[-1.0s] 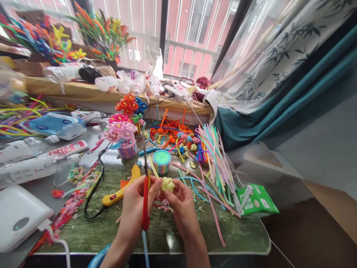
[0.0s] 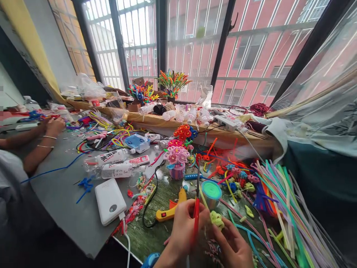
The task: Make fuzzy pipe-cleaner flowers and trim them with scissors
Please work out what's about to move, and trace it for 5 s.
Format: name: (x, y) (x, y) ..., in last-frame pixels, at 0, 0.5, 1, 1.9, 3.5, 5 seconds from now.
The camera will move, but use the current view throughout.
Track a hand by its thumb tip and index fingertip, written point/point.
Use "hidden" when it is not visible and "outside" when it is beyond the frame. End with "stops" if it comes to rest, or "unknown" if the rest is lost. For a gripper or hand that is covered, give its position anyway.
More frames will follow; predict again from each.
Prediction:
scissors with red and yellow handles: (197, 201) (186, 192) (188, 194) (190, 224) (187, 226) (195, 209)
pale yellow pipe-cleaner flower: (216, 220) (210, 213) (206, 223) (225, 223) (234, 219) (208, 225)
left hand: (214, 210)/(209, 205) (208, 202)/(199, 211) (207, 205)/(199, 215) (196, 232)/(185, 230) (187, 234)/(173, 236) (211, 219)/(200, 226)

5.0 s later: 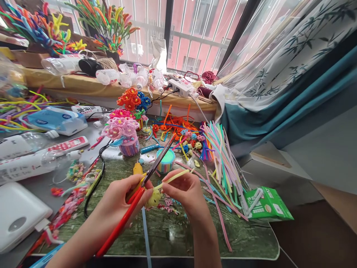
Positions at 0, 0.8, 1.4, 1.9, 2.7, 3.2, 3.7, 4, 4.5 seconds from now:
scissors with red and yellow handles: (142, 186) (141, 178) (140, 172) (142, 180) (145, 190) (145, 191) (145, 191) (145, 192) (145, 188)
pale yellow pipe-cleaner flower: (155, 196) (152, 199) (152, 194) (168, 174) (174, 176) stops
right hand: (157, 187)/(165, 181) (156, 188)/(158, 189) (156, 201)/(162, 173) (168, 176)/(168, 171) (168, 176)/(170, 174) stops

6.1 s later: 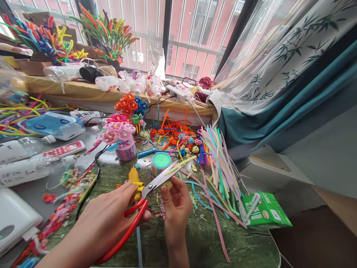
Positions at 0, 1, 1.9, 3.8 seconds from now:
pale yellow pipe-cleaner flower: (166, 185) (166, 183) (163, 182) (157, 190)
right hand: (161, 185)/(163, 179) (160, 186)/(164, 177) (157, 188)/(163, 173) (152, 193)/(161, 171)

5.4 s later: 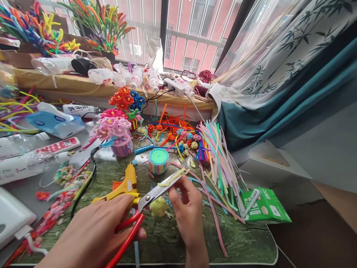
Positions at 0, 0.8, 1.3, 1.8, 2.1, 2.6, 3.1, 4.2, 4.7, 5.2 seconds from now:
scissors with red and yellow handles: (139, 207) (141, 209) (141, 209) (142, 209) (141, 206) (144, 208) (150, 195) (136, 192) (131, 187) (133, 194)
pale yellow pipe-cleaner flower: (159, 206) (158, 206) (156, 207) (163, 207) (164, 207) (165, 203) (163, 205) (159, 186) (157, 186) (156, 182)
left hand: (134, 223)/(127, 226) (140, 227)/(127, 234) (144, 223)/(133, 227) (147, 219)/(130, 229) (149, 218)/(131, 229) (147, 219)/(158, 226) (157, 198)/(152, 201) (152, 181)/(152, 185) (150, 182)/(150, 189) (149, 182)/(148, 186)
right hand: (168, 186)/(166, 195) (165, 187)/(162, 198) (162, 190)/(162, 202) (166, 190)/(167, 201) (169, 186)/(169, 197) (175, 184)/(175, 192) (172, 185)/(170, 197) (150, 193)/(156, 178) (150, 197)/(154, 177) (147, 189)/(153, 177)

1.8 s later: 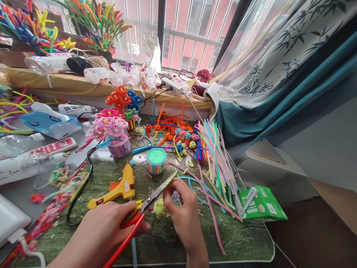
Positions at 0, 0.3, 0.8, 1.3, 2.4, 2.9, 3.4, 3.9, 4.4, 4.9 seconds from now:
scissors with red and yellow handles: (140, 210) (139, 206) (141, 209) (147, 196) (132, 193) (128, 188) (130, 194) (132, 197) (129, 183) (126, 180)
pale yellow pipe-cleaner flower: (160, 208) (161, 208) (162, 204) (161, 205) (156, 186) (154, 187) (153, 183) (153, 182) (157, 188) (157, 190)
left hand: (145, 220)/(128, 230) (147, 219)/(128, 230) (143, 220)/(155, 226) (155, 198)/(150, 202) (149, 181)/(149, 185) (147, 183)/(147, 189) (146, 182)/(145, 186) (147, 181)/(145, 189) (157, 183)/(150, 199) (150, 179)/(141, 197)
right hand: (164, 190)/(165, 201) (167, 186)/(166, 197) (172, 184)/(172, 192) (170, 185)/(167, 197) (147, 193)/(153, 178) (146, 198)/(151, 177) (143, 189)/(150, 177) (141, 187)/(148, 180) (140, 208)/(154, 188) (141, 209)/(154, 190)

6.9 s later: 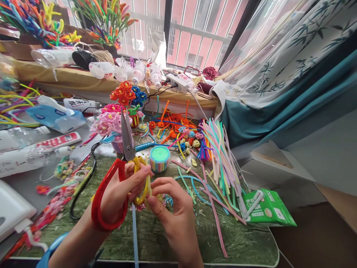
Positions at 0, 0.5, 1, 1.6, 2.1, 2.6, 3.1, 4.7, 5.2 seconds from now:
scissors with red and yellow handles: hidden hidden hidden (136, 210) (135, 211) (135, 212) (131, 204) (137, 203) (137, 204)
pale yellow pipe-cleaner flower: (142, 165) (140, 215) (150, 204) (171, 189) (166, 191) (165, 191) (168, 188) (166, 189) (165, 189)
right hand: (143, 197)/(143, 200) (146, 210)/(139, 204) (143, 216)/(146, 196) (159, 192)/(171, 182) (149, 200)/(164, 183) (152, 194)/(162, 182) (160, 193)/(166, 182) (157, 190)/(161, 181) (158, 190)/(161, 179)

